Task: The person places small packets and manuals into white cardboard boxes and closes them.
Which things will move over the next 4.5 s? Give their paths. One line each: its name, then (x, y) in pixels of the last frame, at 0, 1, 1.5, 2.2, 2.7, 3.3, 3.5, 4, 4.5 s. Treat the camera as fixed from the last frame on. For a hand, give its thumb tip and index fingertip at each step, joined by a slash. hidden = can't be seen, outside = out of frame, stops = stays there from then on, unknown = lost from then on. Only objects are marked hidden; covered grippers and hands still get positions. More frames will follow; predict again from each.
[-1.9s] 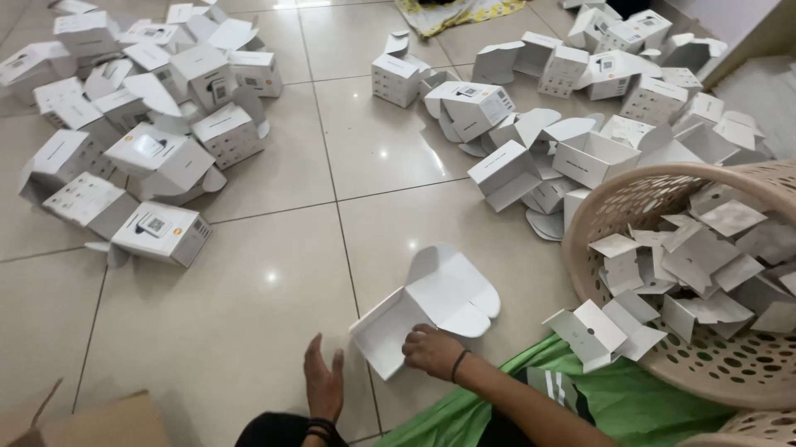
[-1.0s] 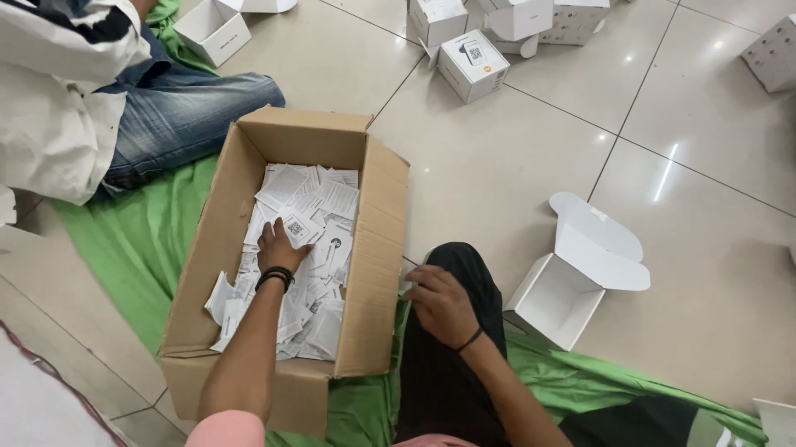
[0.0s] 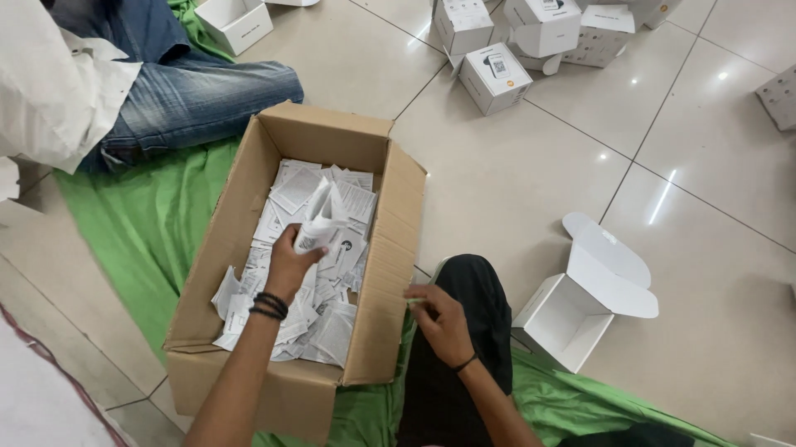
bunch of paper manuals: (320, 223) (339, 257) (332, 261) (399, 248) (567, 325) (577, 330) stops
left hand: (325, 250)/(314, 232) (263, 298)/(273, 293) (318, 302)/(314, 289) (344, 282)/(343, 267) (354, 247)/(343, 247) (617, 367)/(619, 345) (678, 424)/(681, 405) outside outside
right hand: (414, 306)/(408, 300) (383, 241)/(385, 237) (364, 240)/(366, 238) (408, 245)/(405, 229) (579, 324)/(579, 313) (707, 407)/(716, 402) outside outside outside

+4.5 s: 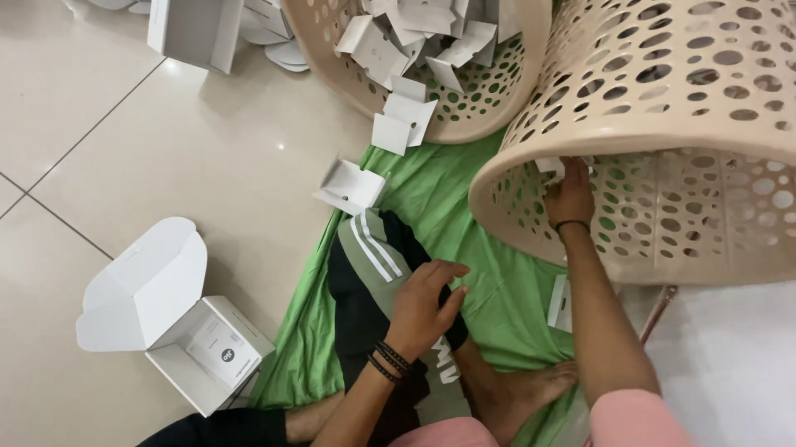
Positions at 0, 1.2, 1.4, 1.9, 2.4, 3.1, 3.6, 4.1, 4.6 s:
white cardboard product box: (187, 333) (173, 314) (166, 310) (164, 297) (147, 327) (147, 327) (147, 327) (160, 331) (172, 330)
large white cardboard insert: (352, 187) (352, 187) (352, 187) (352, 187) (224, 210) (194, 327) (192, 336) (179, 353) (176, 357)
small white cardboard insert: (553, 166) (196, 333) (194, 324) (206, 318) (186, 333) hidden hidden hidden hidden
left hand: (463, 289)/(464, 272) (197, 334)/(181, 314) (193, 326)/(180, 310) (216, 282)/(201, 266) (258, 284)/(205, 266) (210, 348)/(163, 319) (204, 351)/(151, 329) (205, 361)/(168, 344) (206, 365)/(182, 343)
right hand: (558, 183)/(566, 156) (217, 376)/(198, 377) (220, 364)/(202, 365) (271, 249)/(272, 240) (265, 227)/(255, 193) (234, 294)/(230, 266) (247, 303)/(243, 263) (244, 319)/(233, 281) (254, 319)/(246, 286)

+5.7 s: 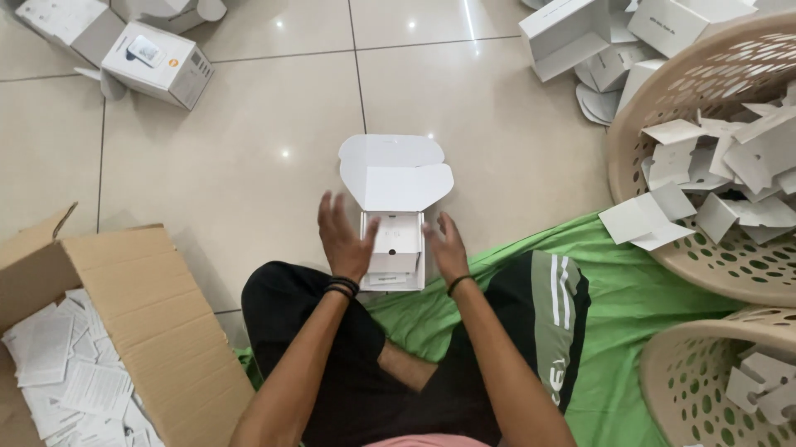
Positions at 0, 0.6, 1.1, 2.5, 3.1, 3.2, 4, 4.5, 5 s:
white cardboard product box: (393, 226) (401, 222) (400, 230) (411, 246) (399, 189) (399, 189) hidden hidden hidden
left hand: (378, 219)/(340, 194) (321, 204)/(346, 190) (365, 210)/(358, 189) (378, 247)/(376, 219) (373, 246)/(354, 215) (363, 232)/(348, 206) (370, 53)/(346, 37) (375, 75)/(351, 55) (361, 63)/(343, 50)
right hand: (426, 224)/(443, 212) (479, 192)/(441, 183) (461, 200)/(459, 182) (456, 226)/(442, 222) (422, 249)/(431, 216) (415, 251)/(415, 221) outside outside outside

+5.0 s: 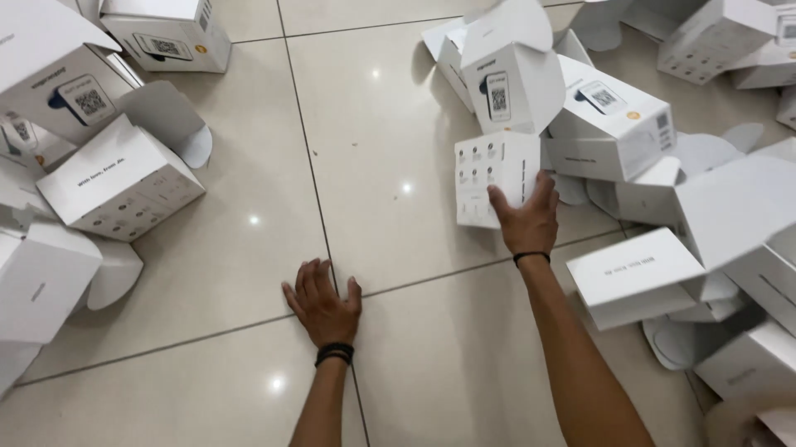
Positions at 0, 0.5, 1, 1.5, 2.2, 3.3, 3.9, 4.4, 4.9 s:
white cardboard product box: (500, 174) outside outside outside stops
left hand: (352, 281)/(326, 264) outside/(350, 425) outside outside outside outside outside outside outside
right hand: (488, 192)/(540, 171) outside outside outside outside outside outside outside outside

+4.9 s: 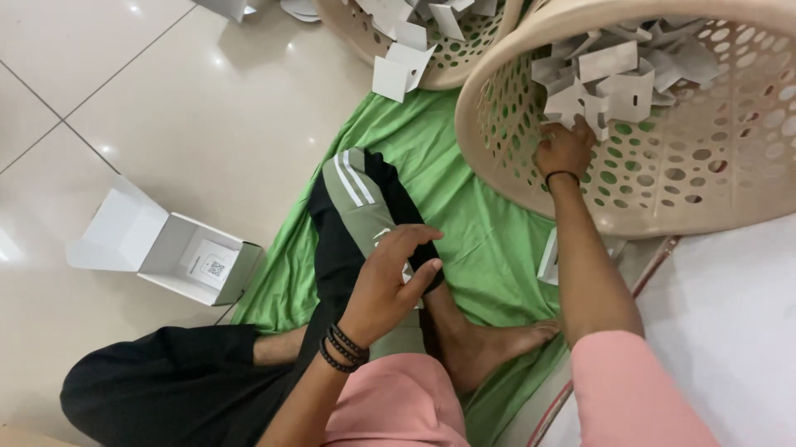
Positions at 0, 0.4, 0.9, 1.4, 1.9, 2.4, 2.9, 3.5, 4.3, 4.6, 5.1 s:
white cardboard product box: (180, 252) (180, 252) (180, 252) (180, 252) (180, 252) (180, 252) (180, 252) (180, 252) (183, 238) (185, 240) (199, 220)
small white cardboard insert: (572, 107) (522, 125) (109, 282) (162, 253) (184, 247) (184, 247) (184, 247) (184, 247) hidden hidden hidden
large white cardboard insert: (402, 65) (402, 65) (402, 65) (402, 65) (398, 52) (327, 87) (185, 227) (195, 261) (164, 256) (167, 257) (144, 239)
left hand: (434, 261)/(433, 232) (363, 253)/(359, 231) (151, 325)/(118, 314) (171, 312)/(145, 302) (289, 188)/(277, 170) (272, 177)/(250, 154) (193, 268)/(119, 253) (205, 269)/(181, 262) (177, 270)/(143, 264) (206, 285)/(151, 263) (203, 250)/(122, 233)
right hand: (546, 136)/(547, 126) (504, 159)/(499, 149) (182, 271)/(180, 278) (211, 266)/(207, 271) (350, 85)/(346, 64) (332, 78)/(329, 70) (214, 196)/(208, 177) (179, 223)/(171, 230) (201, 221)/(188, 202) (224, 226)/(205, 200) (256, 240)/(232, 192)

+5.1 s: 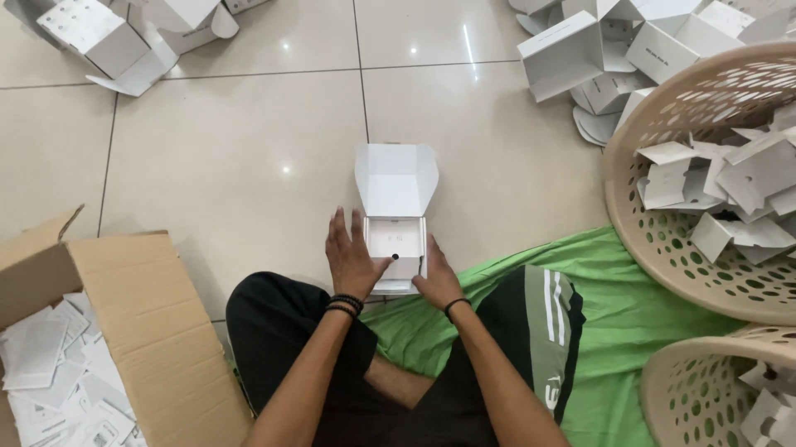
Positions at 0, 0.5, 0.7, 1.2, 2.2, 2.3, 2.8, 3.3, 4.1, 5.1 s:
white cardboard product box: (396, 230) (398, 225) (396, 214) (398, 252) (409, 257) (409, 259) (407, 263) (401, 215) hidden hidden
left hand: (385, 258)/(357, 208) (350, 165)/(362, 167) (328, 189)/(353, 176) (343, 229)/(348, 212) (375, 252)/(372, 241) (376, 253)/(373, 246) (373, 265)/(369, 250) (380, 268)/(363, 235) (383, 122)/(370, 103) (388, 126)/(378, 113)
right hand: (420, 277)/(434, 230) (457, 154)/(429, 164) (484, 174)/(441, 175) (450, 232)/(443, 218) (449, 236)/(451, 219) (448, 238)/(450, 221) (450, 240)/(441, 231) (420, 263)/(437, 220) (398, 75)/(409, 56) (415, 50)/(423, 23)

